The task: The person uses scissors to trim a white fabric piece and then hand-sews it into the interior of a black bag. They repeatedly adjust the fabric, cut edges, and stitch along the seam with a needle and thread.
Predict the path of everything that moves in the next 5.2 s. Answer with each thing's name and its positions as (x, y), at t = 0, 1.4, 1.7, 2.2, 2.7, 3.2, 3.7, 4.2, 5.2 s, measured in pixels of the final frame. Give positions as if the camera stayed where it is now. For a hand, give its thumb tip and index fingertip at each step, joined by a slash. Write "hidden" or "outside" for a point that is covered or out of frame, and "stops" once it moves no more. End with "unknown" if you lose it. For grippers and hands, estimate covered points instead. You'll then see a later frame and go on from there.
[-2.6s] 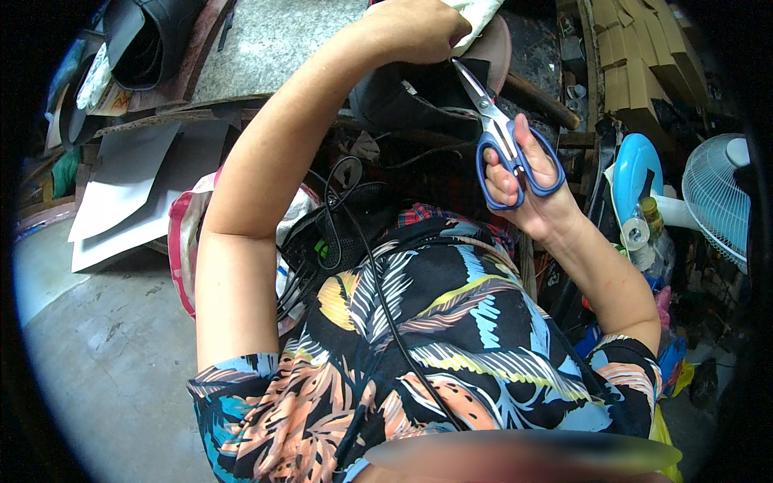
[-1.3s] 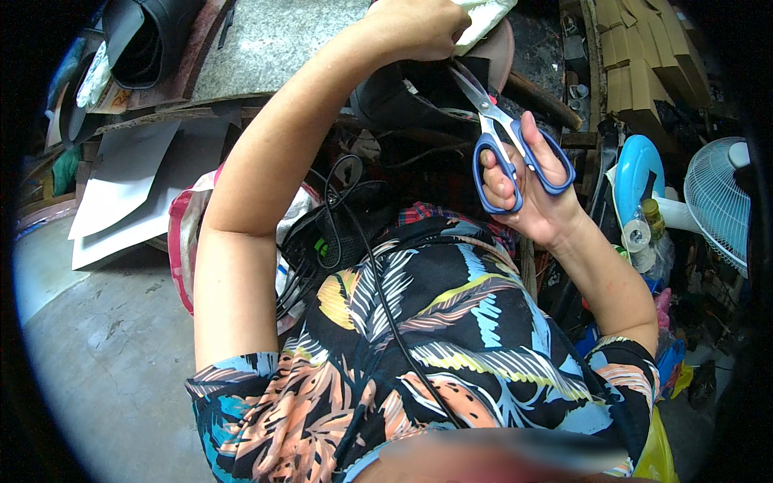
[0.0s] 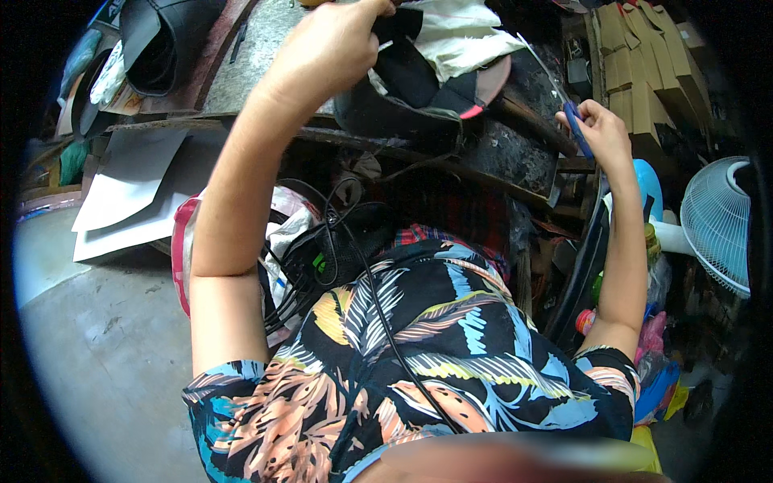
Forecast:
blue-handled scissors: (564, 104) (540, 84) stops
black bag piece: (405, 82) (349, 10) (351, 9) (351, 12) (349, 19) (348, 22) stops
white fabric piece: (459, 36) (429, 18) (427, 16) (429, 21) (429, 21) (427, 24) (427, 25) (424, 23) (435, 40)
left hand: (371, 26)/(378, 10) (359, 47)/(355, 41) (360, 50)/(356, 43) (365, 59)/(378, 45) (363, 69)/(373, 58) (358, 76)/(371, 67) (361, 87)/(365, 77) (360, 80)/(363, 71) (358, 64)/(350, 56)
right hand: (559, 114)/(577, 120) (412, 63)/(404, 56) (415, 72)/(402, 65) (414, 64)/(407, 58) (408, 79)/(403, 69) (400, 65)/(394, 57) (399, 83)/(388, 73) (400, 85)/(385, 77) (384, 94)/(378, 80)

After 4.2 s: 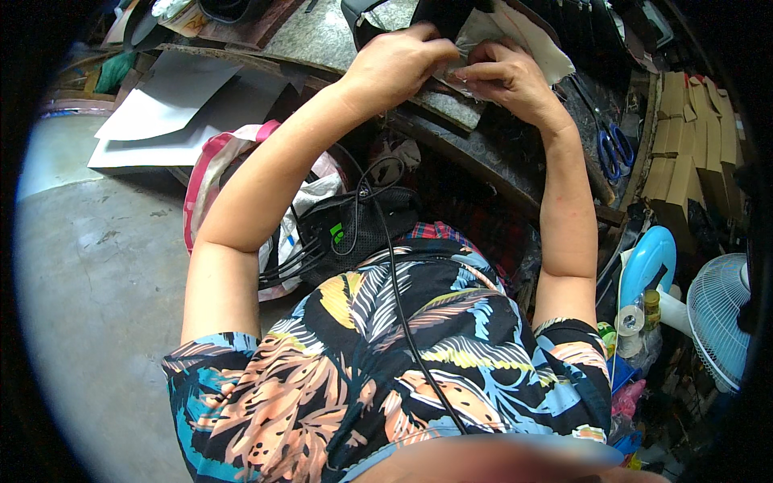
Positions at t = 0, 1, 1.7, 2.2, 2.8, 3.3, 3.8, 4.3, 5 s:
blue-handled scissors: (601, 128) (601, 128) (601, 128) (601, 128) (601, 128) (589, 104) (602, 131) (539, 101) (615, 124)
black bag piece: (432, 14) (435, 14) (438, 11) (442, 10) outside outside stops
white fabric piece: (510, 35) (515, 54) (514, 45) (485, 61) (489, 50) (501, 54) stops
left hand: (433, 69)/(438, 62) (435, 54)/(429, 44) (427, 46)/(425, 42) (450, 58)/(441, 45) (446, 51)/(467, 19) (447, 56)/(459, 23) (447, 53)/(459, 16) (451, 51)/(458, 6) (448, 52)/(456, 7)
right hand: (469, 86)/(458, 74) (453, 89)/(452, 74) (454, 83)/(458, 79) (500, 69)/(499, 58) (511, 45)/(520, 19) (596, 106)/(604, 95) (609, 157)/(620, 139) (545, 132)/(573, 115) (614, 136)/(626, 132)

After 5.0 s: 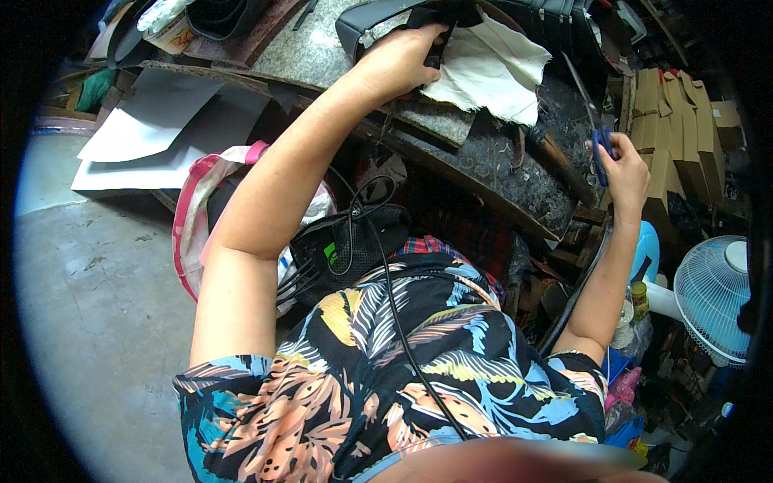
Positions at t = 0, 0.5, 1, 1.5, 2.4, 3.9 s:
black bag piece: (420, 17) (431, 13) (432, 16) (426, 22) (431, 28) (429, 32)
left hand: (436, 71)/(442, 27) (437, 63)/(441, 29) (441, 75)/(447, 30) (442, 77)/(448, 62) (429, 85)/(451, 69) (420, 66)/(419, 52)
right hand: (595, 143)/(606, 138) (544, 79)/(548, 81) (550, 30)/(558, 33) (561, 44)/(562, 28) (477, 76)/(464, 61) (431, 108)/(440, 78)

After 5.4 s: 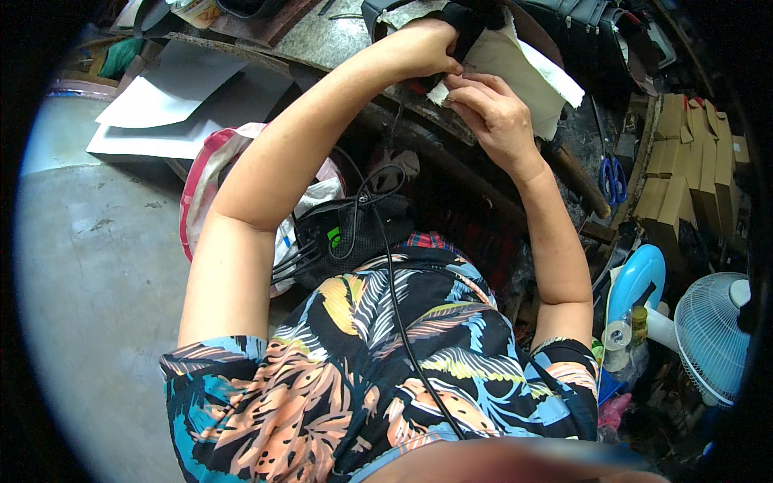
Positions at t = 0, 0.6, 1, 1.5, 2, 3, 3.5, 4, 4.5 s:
black bag piece: (459, 22) (456, 28) (458, 21) (441, 31) (447, 29) (440, 36) (442, 32) (446, 28) (450, 18)
left hand: (458, 72)/(445, 53) (423, 80)/(438, 52) (456, 58)/(446, 48) (430, 72)/(423, 66) (444, 64)/(436, 55) (443, 103)/(449, 80) (451, 108)/(449, 92) (461, 76)/(463, 68) (477, 73)/(461, 50)
right hand: (454, 103)/(454, 94) (451, 112)/(448, 90) (445, 129)/(442, 95) (450, 123)/(450, 92) (446, 123)/(450, 96) (485, 68)/(475, 54) (481, 54)/(476, 46) (486, 97)/(484, 78) (480, 119)/(482, 113)

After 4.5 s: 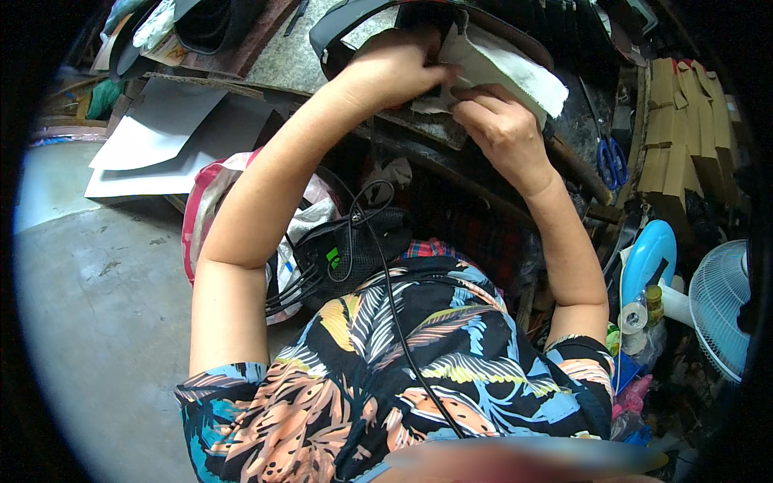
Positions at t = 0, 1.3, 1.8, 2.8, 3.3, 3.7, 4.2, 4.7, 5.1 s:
blue-handled scissors: (603, 140) (602, 138) (529, 197) (444, 188) (448, 168) (447, 167) (504, 187) (595, 132) (597, 134)
black bag piece: (418, 18) (415, 29) (408, 35) (406, 59) (412, 58) (414, 58) (415, 51) (413, 30) (408, 23)
white fabric piece: (500, 68) (496, 84) (490, 83) (498, 99) (502, 100) (506, 100) (496, 94) (497, 81) (479, 79)
left hand: (455, 71)/(435, 49) (418, 89)/(410, 78) (407, 100)/(414, 85) (418, 134)/(428, 124) (423, 136)/(429, 128) (423, 139)/(426, 131) (427, 130)/(409, 125) (433, 88)/(429, 69) (424, 70)/(436, 45)
right hand: (464, 120)/(465, 113) (607, 160)/(620, 154) (534, 247)/(512, 223) (465, 195)/(423, 225) (474, 173)/(422, 204) (474, 171)/(426, 200) (517, 215)/(482, 221) (610, 148)/(622, 136) (469, 65)/(453, 48)

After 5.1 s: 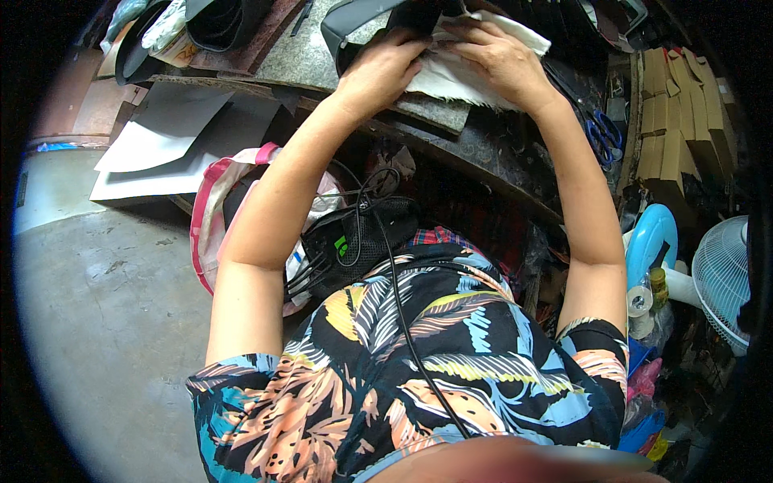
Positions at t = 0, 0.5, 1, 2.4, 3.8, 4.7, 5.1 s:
white fabric piece: (473, 70) (466, 62) (473, 52) (486, 35) (484, 44) (481, 57) (479, 57)
left hand: (420, 63)/(430, 40) (408, 68)/(414, 62) (408, 50)/(422, 40) (412, 55)/(422, 45) (403, 45)/(393, 41) (393, 82)/(396, 54) (393, 70)/(391, 58)
right hand: (463, 57)/(447, 42) (466, 56)/(454, 42) (444, 65)/(443, 45) (447, 68)/(441, 48) (437, 86)/(417, 63) (419, 111)/(408, 81) (416, 117)/(407, 87)

